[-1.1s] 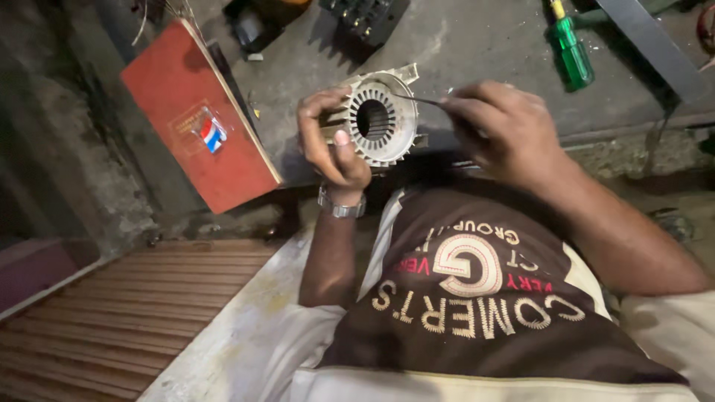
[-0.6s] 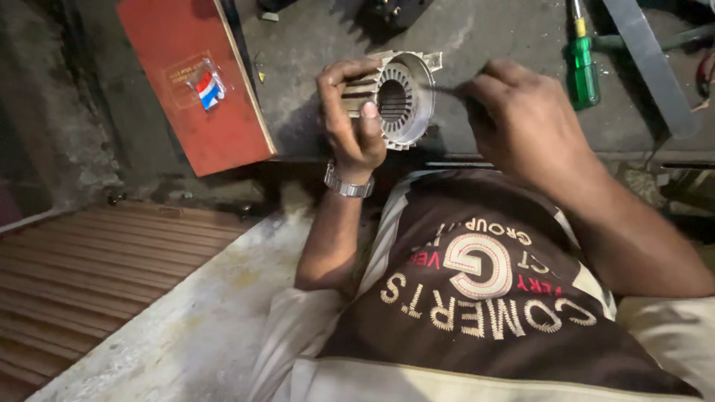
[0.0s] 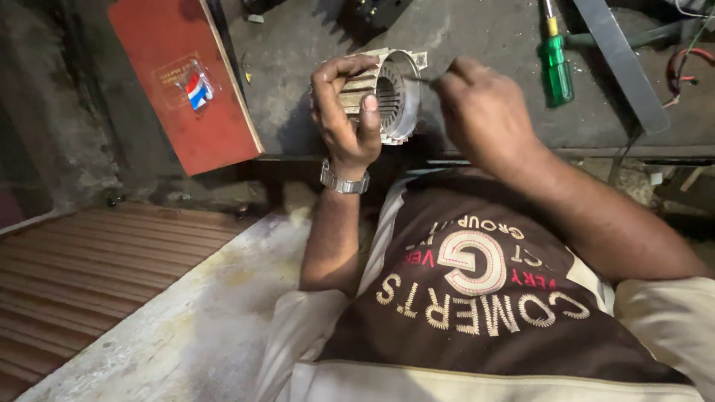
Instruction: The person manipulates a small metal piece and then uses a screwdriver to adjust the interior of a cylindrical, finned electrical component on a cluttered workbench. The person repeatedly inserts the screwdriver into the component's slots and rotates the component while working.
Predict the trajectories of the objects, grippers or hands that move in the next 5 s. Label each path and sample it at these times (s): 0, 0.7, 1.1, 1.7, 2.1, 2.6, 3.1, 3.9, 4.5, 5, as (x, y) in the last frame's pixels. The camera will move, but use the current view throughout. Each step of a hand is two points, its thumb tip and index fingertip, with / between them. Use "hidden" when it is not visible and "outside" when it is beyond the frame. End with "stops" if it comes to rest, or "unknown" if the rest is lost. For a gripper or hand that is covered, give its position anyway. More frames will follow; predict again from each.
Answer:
finned cylindrical motor housing: (382, 96) (375, 96) (373, 100) stops
thin dark screwdriver-like tool: (430, 82) (425, 106) (423, 118) (420, 127) (423, 131) (427, 113) (421, 128) (430, 92) (417, 80) (421, 55)
left hand: (374, 96)/(351, 60) (359, 93)/(338, 60) (354, 97)/(334, 64) (342, 99)/(327, 66) (341, 99)/(325, 67) (352, 98)/(334, 65) (354, 99)/(336, 65) (356, 97)/(336, 63) (346, 102)/(330, 67) (362, 87)/(347, 60)
right hand: (446, 99)/(436, 88) (438, 122)/(435, 106) (433, 132)/(435, 114) (432, 138)/(439, 119) (433, 142)/(440, 120) (433, 125)/(434, 111) (432, 133)/(429, 121) (438, 105)/(435, 93) (442, 100)/(421, 91) (451, 91)/(421, 75)

